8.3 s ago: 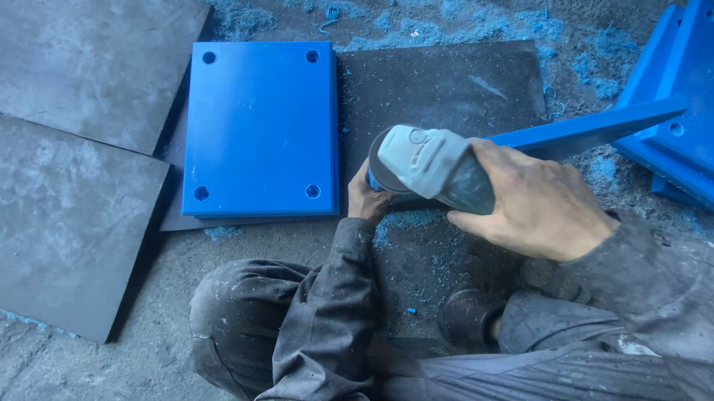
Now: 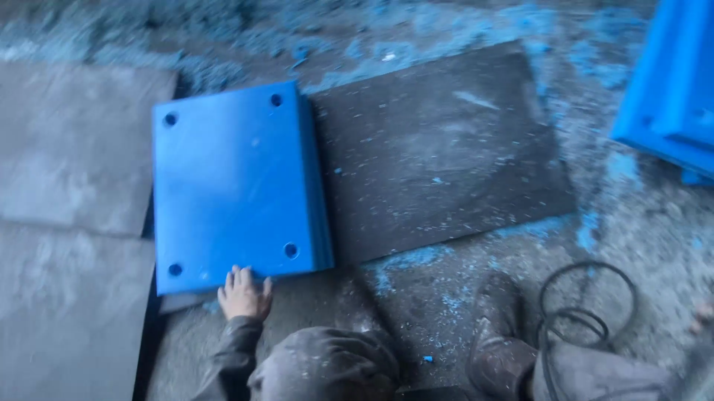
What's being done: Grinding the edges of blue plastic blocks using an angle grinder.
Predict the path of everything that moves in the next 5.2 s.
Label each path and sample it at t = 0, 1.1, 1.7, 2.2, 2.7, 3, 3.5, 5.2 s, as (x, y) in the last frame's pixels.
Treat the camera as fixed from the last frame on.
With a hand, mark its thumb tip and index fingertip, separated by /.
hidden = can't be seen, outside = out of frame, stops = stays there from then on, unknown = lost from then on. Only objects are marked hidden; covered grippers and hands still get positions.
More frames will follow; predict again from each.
blue plastic block with four holes: (697, 72) outside outside (671, 130) (547, 201) (592, 225) (658, 225) (582, 208)
left hand: (272, 276)/(252, 265) outside (625, 197)/(589, 177) (556, 162)/(538, 138) (449, 258)/(444, 214) (491, 309)/(480, 272) (515, 327)/(494, 290) (496, 301)/(476, 269)

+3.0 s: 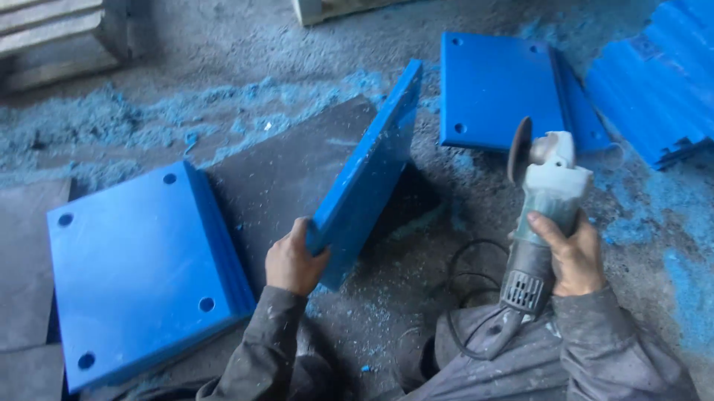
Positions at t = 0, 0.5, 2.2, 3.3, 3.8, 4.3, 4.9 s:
angle grinder: (547, 212) (522, 220) hidden (580, 226) (565, 211) (552, 198) (568, 199)
blue plastic block with four holes: (366, 178) (388, 164) (363, 173) (408, 156) (405, 130) (355, 179) (332, 170)
left hand: (327, 249)/(310, 225) (347, 256)/(328, 238) (337, 248)/(321, 234) (435, 96)/(418, 70) (410, 79)/(402, 68) (388, 98)/(365, 58) (247, 218)/(200, 198)
right hand: (534, 222)/(540, 204) (505, 232)/(519, 202) unknown

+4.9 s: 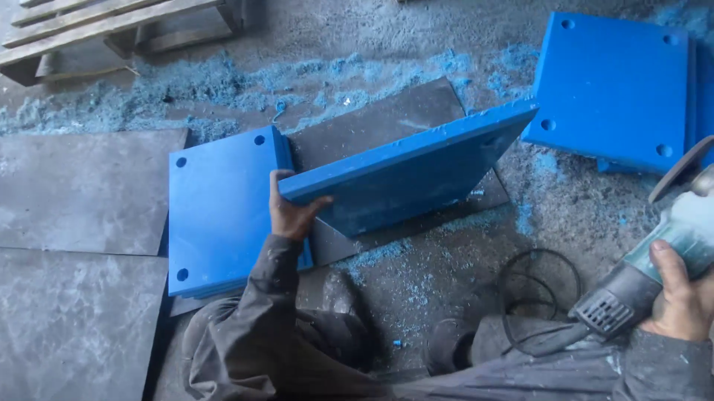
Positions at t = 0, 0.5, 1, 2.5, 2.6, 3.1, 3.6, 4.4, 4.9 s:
angle grinder: (667, 245) (578, 191) (445, 176) (365, 173) (375, 171) (342, 172) (427, 159) (440, 172) (498, 160)
blue plastic block with four holes: (411, 173) (404, 194) (373, 200) (367, 207) (368, 206) (361, 211) (384, 199) (394, 204) (398, 194)
left hand: (331, 199)/(297, 176) (349, 203)/(326, 193) (340, 197)/(322, 181) (334, 195)/(320, 185) (334, 200)/(320, 187) (333, 200)/(318, 179) (337, 200)/(324, 182) stops
right hand: (659, 249)/(684, 227) (549, 220)/(612, 178) (430, 216)/(469, 145) (357, 225)/(383, 162) (366, 216)/(388, 149) (338, 218)/(368, 153) (411, 212)/(451, 155) (424, 226)/(458, 167) (483, 206)/(541, 150)

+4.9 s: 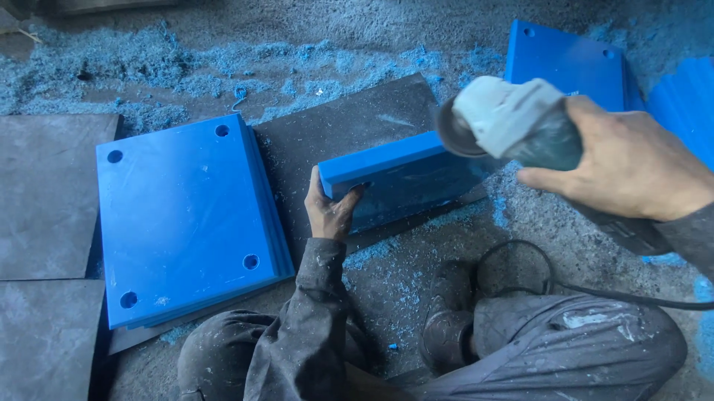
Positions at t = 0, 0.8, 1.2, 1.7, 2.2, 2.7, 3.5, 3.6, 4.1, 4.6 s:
angle grinder: (538, 134) (545, 131) (530, 131) (420, 150) (635, 112) (633, 113) (641, 119) (662, 109) (654, 118) (529, 130)
blue plastic block with four holes: (430, 173) (428, 178) (422, 180) (399, 202) (424, 171) (420, 174) (423, 174) (430, 168) (431, 172) (418, 182)
left hand: (362, 185)/(343, 168) (365, 187)/(346, 168) (359, 186)/(344, 169) (366, 183)/(345, 162) (349, 194)/(336, 176) (343, 194)/(329, 182) (349, 192)/(334, 180) (353, 193)/(337, 178) (351, 193)/(338, 178) (356, 188)/(341, 172)
right hand: (528, 178)/(576, 123) (544, 175)/(582, 119) (524, 176)/(567, 122) (427, 197)/(449, 141) (617, 152)/(673, 104) (611, 155)/(658, 112) (623, 150)/(679, 100) (630, 145)/(687, 100) (626, 148)/(682, 107) (521, 170)/(556, 117)

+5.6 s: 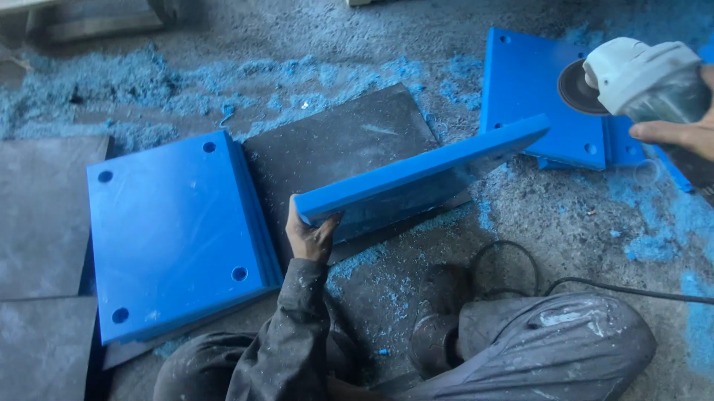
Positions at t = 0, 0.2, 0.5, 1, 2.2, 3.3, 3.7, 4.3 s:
angle grinder: (664, 95) (568, 108) (390, 133) (548, 84) (640, 101) (639, 114) outside (697, 238)
blue plastic block with four holes: (415, 180) (423, 191) (439, 186) (428, 187) (430, 216) (420, 222) (458, 198) (479, 185)
left hand: (338, 213)/(319, 205) (348, 218)/(322, 212) (335, 214)/(327, 195) (341, 214)/(325, 212) (353, 251)/(318, 234) (351, 241)/(320, 230) (388, 235)/(355, 195) (516, 166)/(515, 119)

